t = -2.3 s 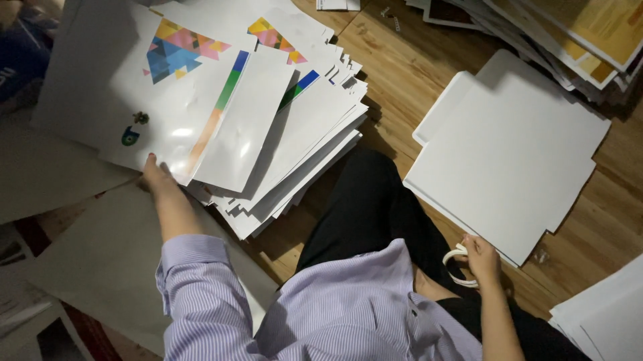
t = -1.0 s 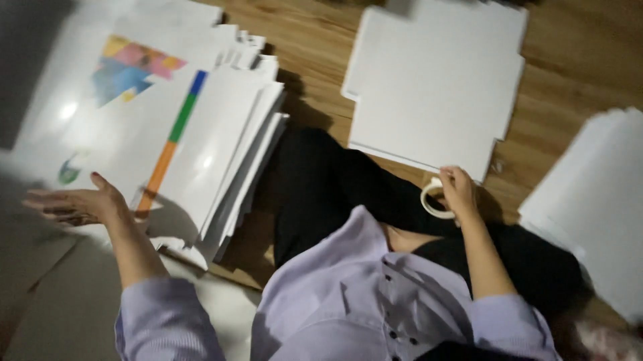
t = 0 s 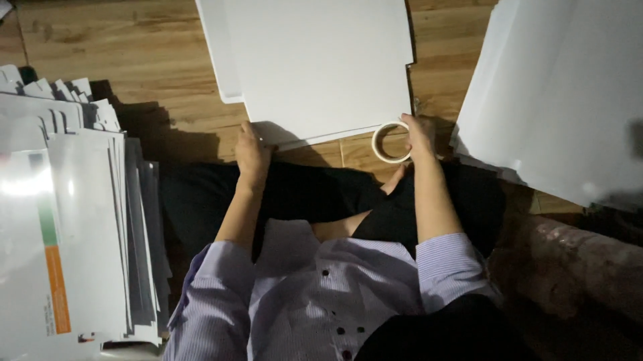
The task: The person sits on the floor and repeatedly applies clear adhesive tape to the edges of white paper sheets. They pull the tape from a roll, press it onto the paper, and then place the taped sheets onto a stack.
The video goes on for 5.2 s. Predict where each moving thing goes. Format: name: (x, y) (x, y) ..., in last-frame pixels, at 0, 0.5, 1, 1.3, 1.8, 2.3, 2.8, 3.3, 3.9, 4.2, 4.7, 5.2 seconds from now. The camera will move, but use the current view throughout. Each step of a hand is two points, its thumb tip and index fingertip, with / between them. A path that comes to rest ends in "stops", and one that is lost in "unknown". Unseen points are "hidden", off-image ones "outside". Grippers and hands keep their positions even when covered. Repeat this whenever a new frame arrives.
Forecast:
roll of adhesive tape: (393, 142) (402, 154) (372, 135) (328, 171) (283, 169) (279, 167) (277, 167) (281, 168) (412, 135) (426, 132) stops
left hand: (274, 149)/(251, 132) (327, 199)/(312, 192) (339, 197)/(327, 190) (328, 223)/(314, 204) (295, 221)/(280, 197) (297, 215)/(284, 193) (281, 192)/(267, 176) (259, 168)/(256, 152) (263, 169)/(254, 148) (261, 171)/(256, 158) (257, 169)/(257, 149) (257, 170)/(257, 148)
right hand: (401, 116)/(406, 123) (426, 124)/(417, 129) (384, 111)/(385, 107) (320, 155)/(324, 146) (267, 150)/(266, 146) (264, 145)/(264, 144) (264, 144)/(263, 143) (262, 144)/(264, 143) (388, 122)/(391, 125) (406, 119)/(409, 119) stops

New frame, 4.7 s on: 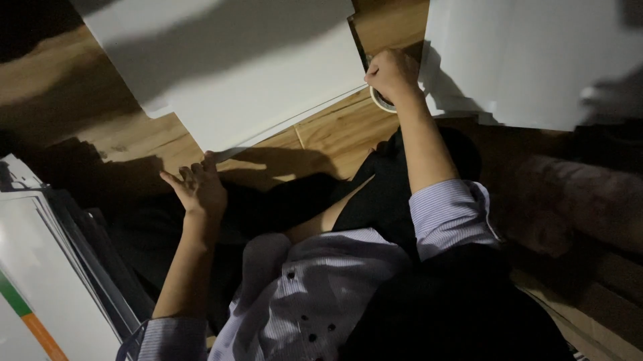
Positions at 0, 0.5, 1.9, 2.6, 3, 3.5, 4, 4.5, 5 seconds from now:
roll of adhesive tape: (388, 94) (387, 96) (383, 102) (385, 98) (405, 70) (404, 65) (391, 131) (392, 135) (384, 141)
left hand: (212, 179)/(206, 156) (212, 179)/(206, 154) (276, 165)/(235, 140) (367, 114)/(364, 79) (356, 105)/(353, 81) (361, 111)/(353, 86) (318, 121)/(312, 94) (223, 135)/(204, 134) (238, 149)/(199, 134)
right hand: (368, 75)/(368, 81) (365, 75)/(369, 80) (366, 77)/(366, 76) (364, 77)/(366, 75) (362, 81)/(365, 80) (362, 85)/(364, 76) (343, 105)/(364, 74) (345, 124)/(365, 84) (347, 121)/(362, 88)

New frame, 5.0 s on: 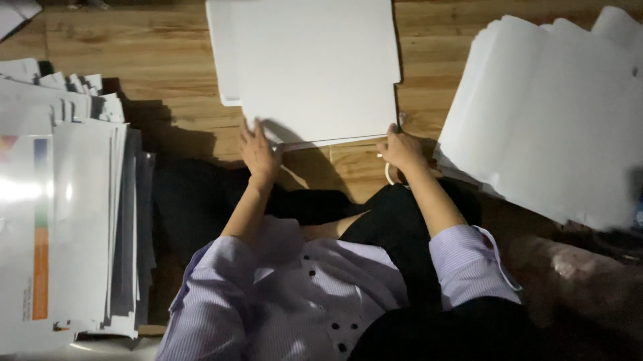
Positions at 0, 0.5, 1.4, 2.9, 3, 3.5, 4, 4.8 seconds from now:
roll of adhesive tape: (402, 170) (406, 168) (390, 131) (340, 160) (314, 160) (265, 165) stops
white folder sheet with colorful printed side: (313, 58) (315, 66) (297, 58) (1, 221) (13, 231) (37, 234) (43, 239) (43, 239)
left hand: (282, 145)/(259, 123) (308, 147)/(308, 133) (288, 147)/(257, 137) outside outside (19, 338)/(1, 353) (127, 203)/(95, 206) (241, 166)/(242, 151)
right hand: (377, 145)/(394, 126) (380, 142)/(391, 130) (339, 106)/(338, 112) (335, 139)/(336, 143) (308, 143)/(308, 143) (252, 141)/(250, 143) stops

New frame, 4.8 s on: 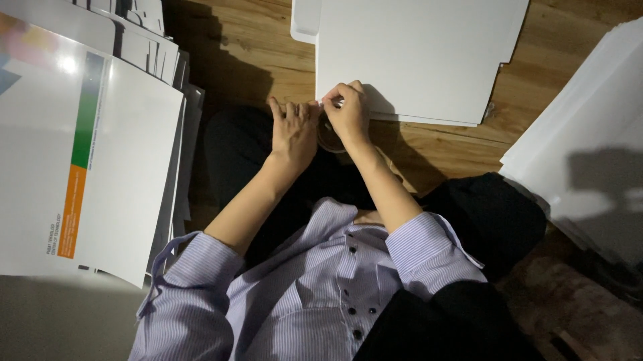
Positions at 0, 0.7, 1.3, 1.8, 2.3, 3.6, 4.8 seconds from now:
roll of adhesive tape: (334, 133) (460, 132) (503, 142) (498, 143) (495, 144) (491, 150) (471, 176)
left hand: (310, 128)/(311, 108) (327, 127)/(323, 110) (319, 139)/(312, 114) (319, 135)/(310, 115) (316, 137)/(310, 111) (461, 151)/(476, 130) (358, 99)/(322, 81)
right hand: (327, 100)/(330, 100) (441, 118)/(447, 117) (493, 119)/(493, 122) (490, 116)/(497, 132) (489, 116)/(495, 131) (493, 119)/(494, 118) (468, 129)/(485, 132)

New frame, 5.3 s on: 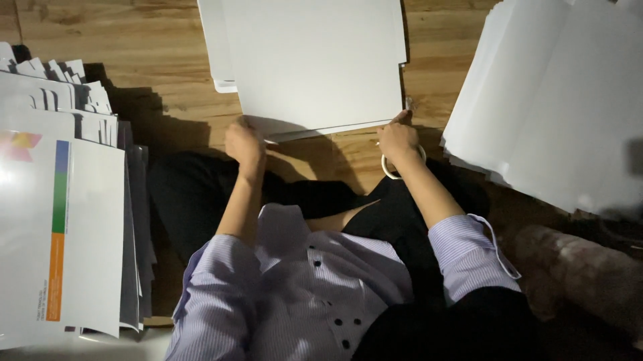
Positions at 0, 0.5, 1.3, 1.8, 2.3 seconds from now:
roll of adhesive tape: (403, 162) (415, 148) (312, 149) (310, 147) (358, 108)
white die-cut folder sheet: (313, 48) (303, 52) (293, 60) (295, 60) (340, 22)
left hand: (241, 129)/(241, 130) (244, 113)/(243, 118) (269, 119)/(274, 115) (274, 125)/(271, 114) (258, 135)/(240, 128)
right hand: (379, 131)/(406, 115) (358, 125)/(385, 93) (291, 136)/(294, 127) (291, 129)/(292, 126) (383, 37)/(382, 41)

